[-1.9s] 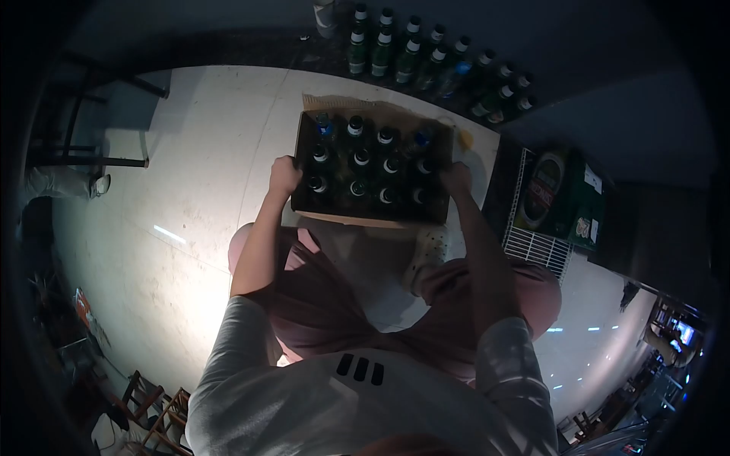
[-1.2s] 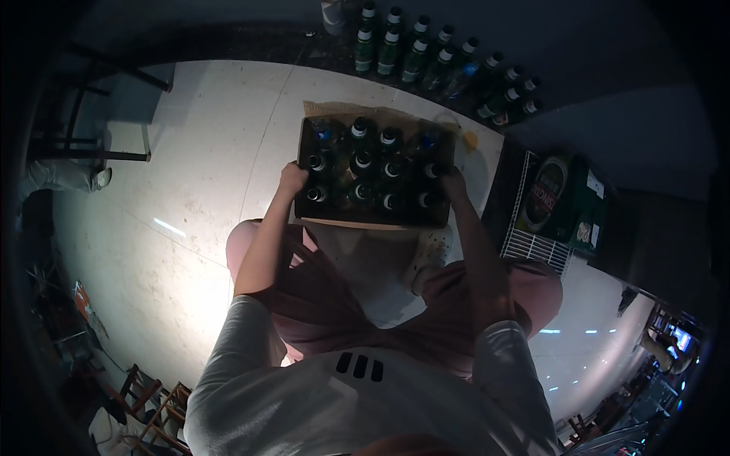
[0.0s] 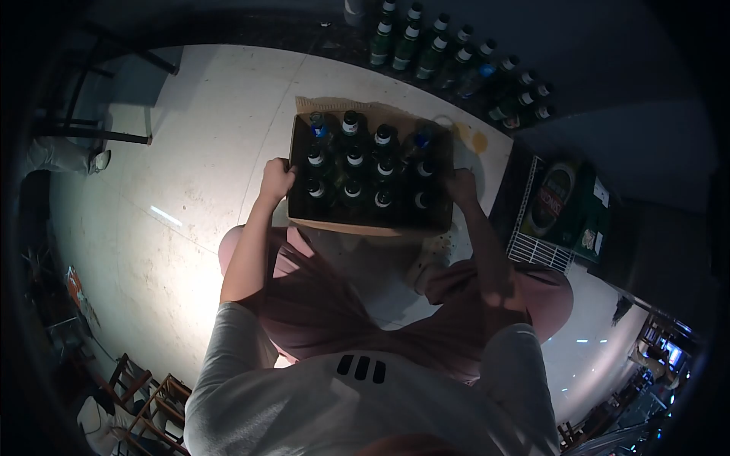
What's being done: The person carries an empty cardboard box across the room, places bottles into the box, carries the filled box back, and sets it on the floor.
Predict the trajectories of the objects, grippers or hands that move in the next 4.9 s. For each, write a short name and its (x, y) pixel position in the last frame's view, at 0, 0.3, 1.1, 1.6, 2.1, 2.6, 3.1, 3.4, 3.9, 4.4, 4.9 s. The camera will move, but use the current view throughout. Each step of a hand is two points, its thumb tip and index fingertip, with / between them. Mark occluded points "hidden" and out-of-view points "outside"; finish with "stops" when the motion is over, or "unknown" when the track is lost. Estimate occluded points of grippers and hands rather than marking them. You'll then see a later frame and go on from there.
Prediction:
cardboard box of bottles: (371, 170) (367, 175) (367, 174) (368, 175) (365, 174) (356, 176) (358, 167) (352, 152) hidden hidden hidden
left hand: (295, 167)/(288, 173) (295, 176)/(289, 182) (294, 179)/(284, 182) (292, 181)/(285, 181) (290, 180)/(283, 183) (287, 181)/(281, 184) (281, 180)/(275, 185) (237, 194)/(234, 204) unknown
right hand: (443, 175)/(448, 181) (436, 180)/(441, 186) (436, 180)/(443, 183) (435, 181)/(442, 181) (438, 174)/(443, 178) (434, 174)/(440, 179) (440, 157)/(447, 163) (485, 125)/(492, 138) unknown

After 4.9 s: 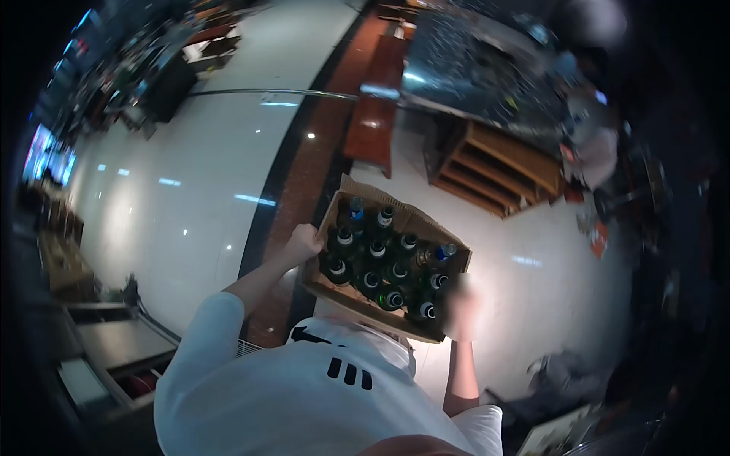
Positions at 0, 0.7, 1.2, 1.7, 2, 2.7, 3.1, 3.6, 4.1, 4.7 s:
cardboard box of bottles: (386, 261) (295, 119) (273, 46) (269, 7) outside outside outside outside outside outside
left hand: (321, 242)/(317, 241) (248, 133)/(244, 137) (239, 58)/(236, 63) (243, 17)/(241, 20) outside/(245, 3) outside outside outside outside outside
right hand: (452, 296)/(453, 295) (353, 107)/(358, 109) (315, 34)/(319, 35) outside outside outside outside outside outside outside

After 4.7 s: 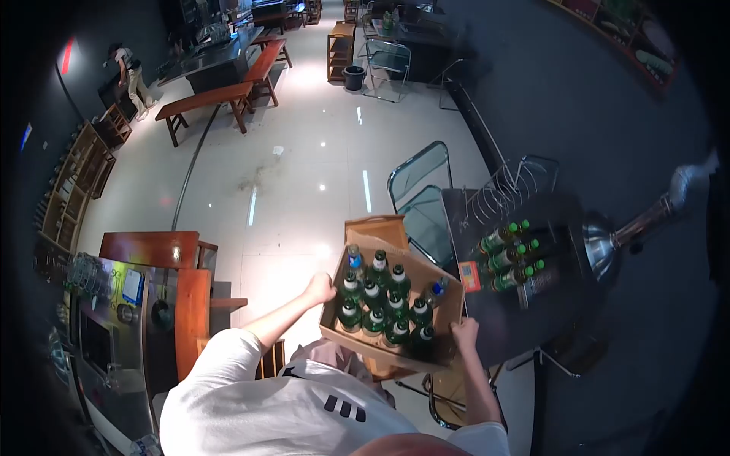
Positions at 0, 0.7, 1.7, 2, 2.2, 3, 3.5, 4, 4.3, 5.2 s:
cardboard box of bottles: (391, 303) (398, 309) (395, 310) (396, 310) (395, 307) (379, 289) (349, 245) (307, 138) (302, 96) (307, 34)
left hand: (332, 289)/(327, 290) (346, 296)/(341, 297) (342, 295)/(336, 295) (343, 296)/(335, 295) (339, 292)/(332, 292) (329, 259)/(323, 260) (299, 226)/(296, 226) (267, 136)/(263, 139) (268, 100)/(264, 102) (285, 38)/(281, 40)
right hand: (453, 323)/(456, 322) (445, 322)/(450, 321) (443, 321)/(449, 325) (446, 319)/(452, 324) (444, 322)/(450, 327) (430, 320)/(435, 327) (405, 269)/(412, 272) (356, 147)/(362, 150) (343, 97)/(348, 99) (332, 31)/(333, 32)

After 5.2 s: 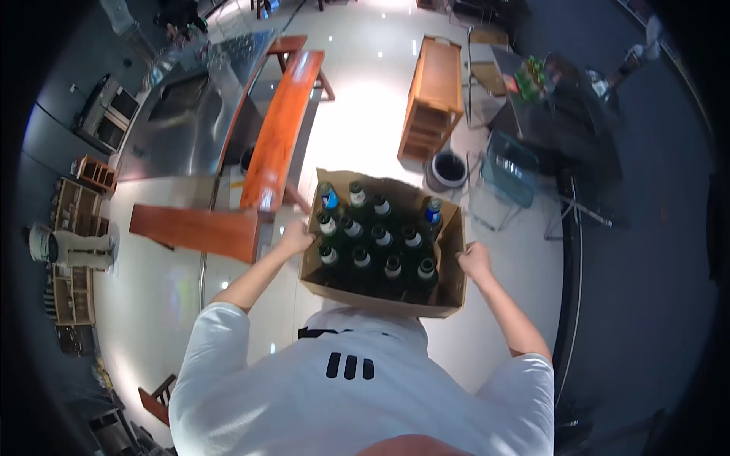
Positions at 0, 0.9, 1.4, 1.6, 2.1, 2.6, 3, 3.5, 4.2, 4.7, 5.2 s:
cardboard box of bottles: (384, 245) (373, 15) outside outside outside outside outside outside outside outside outside
left hand: (315, 238)/(304, 240) (337, 13)/(332, 15) outside outside outside outside outside outside outside outside outside
right hand: (458, 257)/(462, 259) (414, 21)/(420, 22) outside outside outside outside outside outside outside outside outside

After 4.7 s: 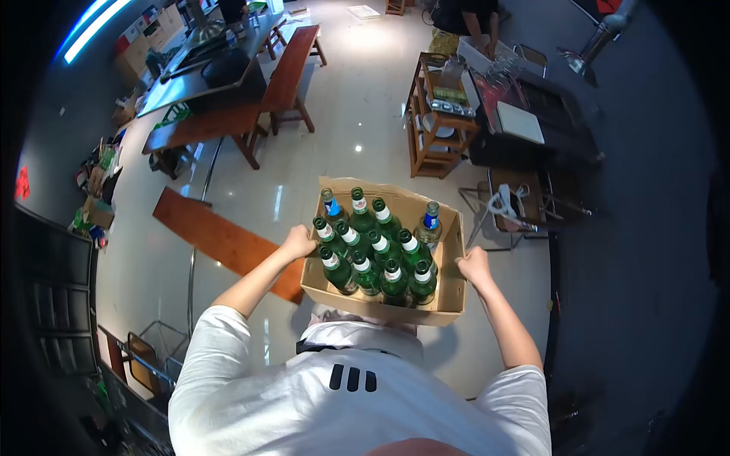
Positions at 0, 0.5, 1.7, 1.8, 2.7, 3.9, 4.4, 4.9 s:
cardboard box of bottles: (383, 252) (370, 80) outside outside outside outside outside outside
left hand: (314, 240)/(307, 241) (320, 87)/(314, 89) outside outside outside outside outside outside
right hand: (460, 258)/(464, 263) (423, 84)/(428, 88) outside outside outside outside outside outside

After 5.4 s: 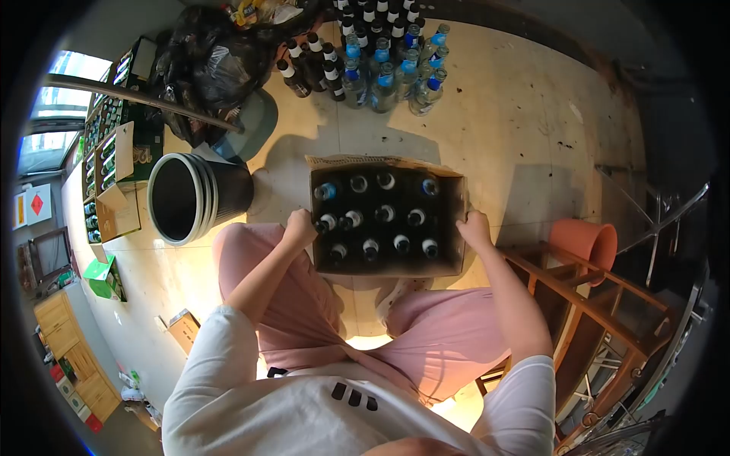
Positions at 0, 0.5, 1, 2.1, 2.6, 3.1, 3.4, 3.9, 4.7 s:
clear bottle with blue label: (327, 192) (327, 192) (324, 187) (279, 110) (308, 110) (302, 99) (307, 91) (276, 91) (276, 91)
green beer bottle: (359, 185) (359, 185) (361, 187) (361, 185) (361, 185) (358, 189) (359, 190) (353, 181) (319, 91)
left hand: (315, 224)/(309, 223) (320, 198)/(307, 197) (331, 194)/(326, 179) (283, 91)/(269, 89) (311, 98)/(298, 93) (308, 89)/(297, 83) (311, 80)/(296, 69) (346, 202)/(366, 169) (329, 95)/(316, 78)
right hand: (457, 222)/(464, 222) (443, 186)/(449, 191) (362, 197)/(370, 173) (359, 191)/(368, 168) (362, 189)/(366, 170) (361, 192)/(364, 178) (360, 195)/(365, 179) (359, 187)/(374, 177) (376, 190)/(387, 165)

